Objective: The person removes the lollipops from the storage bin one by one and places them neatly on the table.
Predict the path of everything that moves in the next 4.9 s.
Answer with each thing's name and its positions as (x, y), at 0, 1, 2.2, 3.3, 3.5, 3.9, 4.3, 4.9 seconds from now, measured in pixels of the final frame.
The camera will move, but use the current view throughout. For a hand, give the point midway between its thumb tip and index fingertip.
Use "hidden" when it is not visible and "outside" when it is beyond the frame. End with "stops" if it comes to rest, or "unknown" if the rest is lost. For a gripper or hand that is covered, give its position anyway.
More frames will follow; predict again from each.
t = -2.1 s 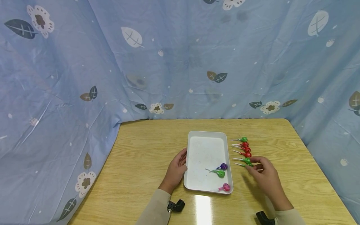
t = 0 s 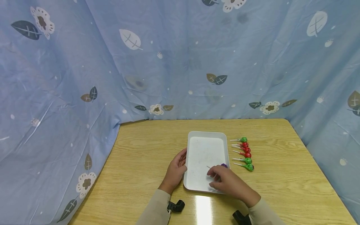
pink lollipop: hidden hidden (217, 176) (231, 164) (232, 164) (238, 164) (243, 167) (250, 170)
right hand: (210, 183) (210, 186) (212, 180) (232, 165) (234, 165) (240, 165) (246, 168) (252, 170)

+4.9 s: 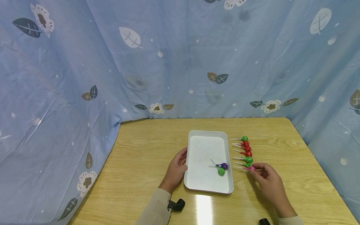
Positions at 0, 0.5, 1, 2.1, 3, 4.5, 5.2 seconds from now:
right hand: (253, 169) (255, 171) (254, 171) (256, 169) (250, 165) (220, 170) (212, 172)

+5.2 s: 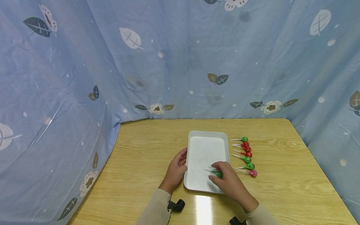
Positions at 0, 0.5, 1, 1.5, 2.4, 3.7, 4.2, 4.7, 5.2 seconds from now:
green lollipop: (217, 173) (216, 172) (214, 171) (211, 172) (210, 169) (227, 164) (233, 163) (238, 165) (243, 166)
right hand: (212, 173) (210, 172) (211, 172) (210, 175) (210, 172) (228, 166) (234, 165) (239, 166) (245, 167)

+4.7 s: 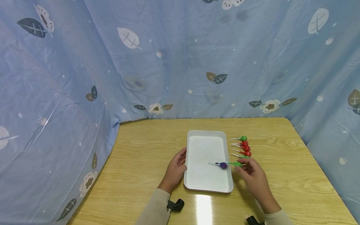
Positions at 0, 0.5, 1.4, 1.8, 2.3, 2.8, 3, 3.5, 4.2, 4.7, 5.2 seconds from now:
green lollipop: (237, 164) (242, 166) (250, 171) (252, 175) (253, 178) stops
right hand: (238, 165) (244, 166) (255, 172) (257, 176) (258, 179) (258, 179) (258, 179) (260, 176) (249, 172) (236, 170) (223, 171)

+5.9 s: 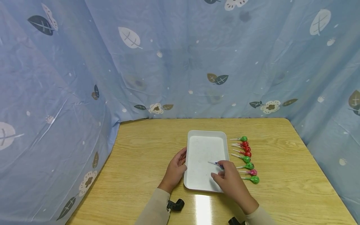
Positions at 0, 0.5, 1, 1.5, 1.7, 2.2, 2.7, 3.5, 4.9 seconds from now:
purple lollipop: (220, 166) (219, 168) (215, 167) (211, 171) (210, 172) (209, 171) (210, 170) (214, 168) (237, 169)
right hand: (216, 171) (216, 168) (213, 168) (213, 173) (211, 174) (210, 174) (211, 173) (216, 171) (240, 170)

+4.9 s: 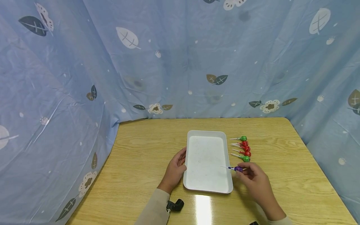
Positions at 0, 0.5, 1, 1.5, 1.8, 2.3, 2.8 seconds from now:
purple lollipop: (237, 169) (248, 170) (254, 174) (257, 181) (255, 184) stops
right hand: (239, 170) (250, 172) (257, 175) (260, 184) stops

